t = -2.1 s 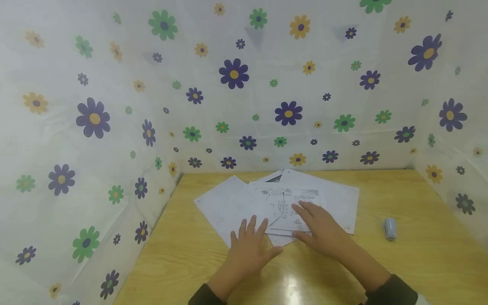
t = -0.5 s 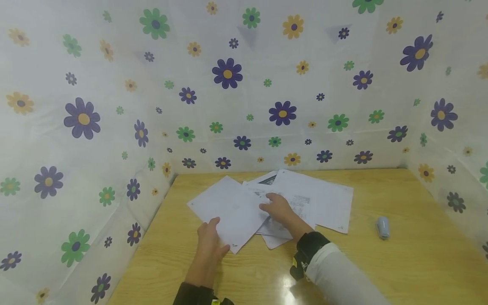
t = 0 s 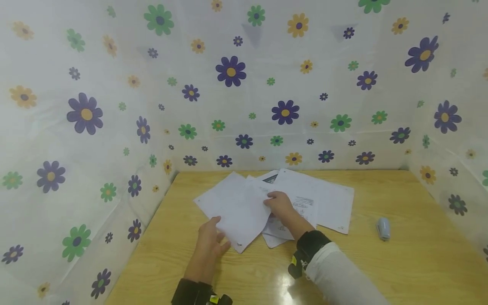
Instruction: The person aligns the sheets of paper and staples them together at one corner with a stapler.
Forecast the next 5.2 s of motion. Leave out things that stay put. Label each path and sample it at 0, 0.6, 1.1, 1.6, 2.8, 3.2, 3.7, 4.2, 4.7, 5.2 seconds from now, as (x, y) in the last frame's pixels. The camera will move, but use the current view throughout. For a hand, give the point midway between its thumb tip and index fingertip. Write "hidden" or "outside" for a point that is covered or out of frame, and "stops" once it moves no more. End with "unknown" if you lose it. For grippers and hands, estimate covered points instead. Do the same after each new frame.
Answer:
blank white paper sheet: (235, 209) (234, 202) (233, 203) (245, 201) (291, 223) (291, 231) (291, 236) (292, 240) stops
left hand: (209, 214) (203, 215) (207, 209) (214, 207) (244, 210) (246, 217) (248, 222) (249, 225) stops
right hand: (257, 195) (259, 196) (261, 203) (273, 192) (307, 209) (308, 216) stops

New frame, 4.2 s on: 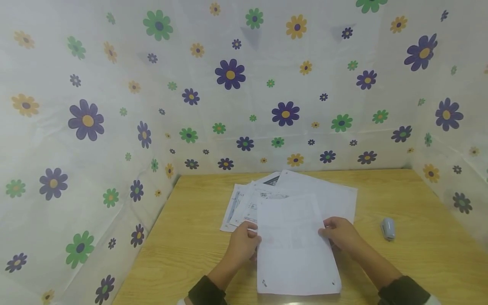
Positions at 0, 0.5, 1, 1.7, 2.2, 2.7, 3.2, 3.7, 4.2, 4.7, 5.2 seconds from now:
paper sheet with technical drawing: (255, 202) (255, 202) (255, 202) (255, 202) (255, 202) (255, 202) (255, 202) (267, 198) (268, 196) (270, 193) (273, 185)
left hand: (251, 227) (253, 228) (254, 230) (251, 230) (248, 229) (241, 217) (233, 202) (239, 198) (237, 198) (237, 194) (244, 185)
right hand: (309, 223) (309, 221) (309, 220) (311, 221) (310, 214) (309, 200) (304, 190) (302, 188) (300, 192) (299, 192) (287, 181)

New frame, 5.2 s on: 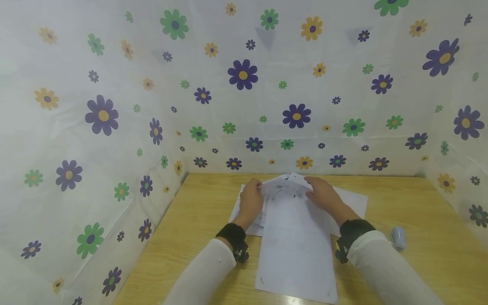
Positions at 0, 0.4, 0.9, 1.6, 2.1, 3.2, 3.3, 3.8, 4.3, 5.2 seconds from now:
paper sheet with technical drawing: (284, 186) (285, 188) (281, 181) (293, 168) (298, 160) (301, 192) (300, 198) (306, 225) (307, 239) (308, 245)
left hand: (252, 186) (255, 183) (246, 177) (262, 172) (260, 160) (255, 174) (255, 177) (262, 199) (264, 209) (269, 218)
right hand: (295, 183) (294, 184) (304, 176) (314, 160) (317, 152) (320, 186) (319, 191) (323, 208) (322, 220) (323, 229)

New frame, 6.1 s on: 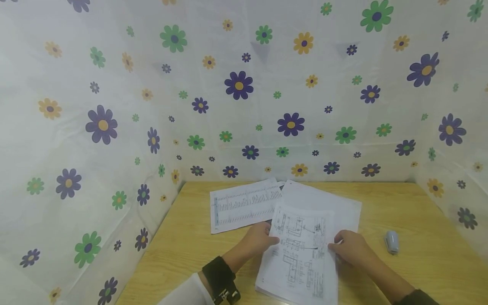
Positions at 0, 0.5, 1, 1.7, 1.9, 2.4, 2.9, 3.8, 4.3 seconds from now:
paper sheet with technical drawing: (300, 252) (301, 252) (302, 253) (304, 254) (307, 255) (313, 254) (312, 255) (300, 252) (300, 252)
left hand: (267, 230) (268, 231) (268, 232) (267, 231) (267, 232) (269, 234) (269, 234) (237, 222) (212, 216)
right hand: (319, 239) (321, 239) (322, 241) (324, 241) (324, 239) (326, 228) (328, 230) (297, 205) (277, 193)

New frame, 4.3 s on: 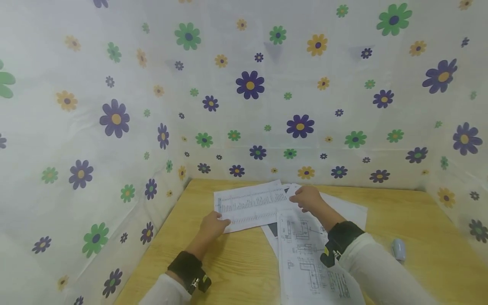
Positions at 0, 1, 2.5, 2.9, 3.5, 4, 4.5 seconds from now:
paper sheet with printed table: (252, 206) (254, 205) (249, 198) (247, 190) (254, 182) (268, 204) (281, 238)
left hand: (218, 214) (213, 209) (208, 207) (206, 200) (207, 189) (219, 192) (236, 200)
right hand: (283, 195) (279, 199) (279, 188) (278, 181) (284, 182) (308, 176) (285, 199)

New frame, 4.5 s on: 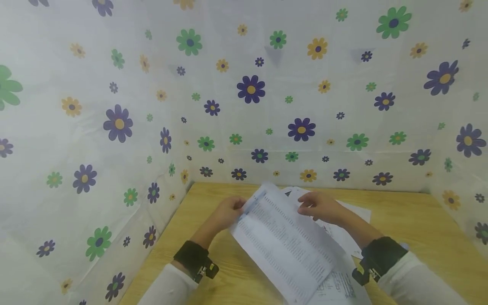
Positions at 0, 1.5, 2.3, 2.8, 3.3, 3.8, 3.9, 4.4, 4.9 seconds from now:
paper sheet with printed table: (283, 241) (313, 228) (317, 252) (317, 258) (316, 262) (317, 264) (317, 264) (317, 264) (313, 264)
left hand: (238, 203) (272, 213) (276, 232) (277, 237) (275, 241) (275, 241) (274, 241) (273, 240) (271, 238)
right hand: (287, 202) (324, 209) (331, 226) (330, 229) (329, 233) (333, 235) stops

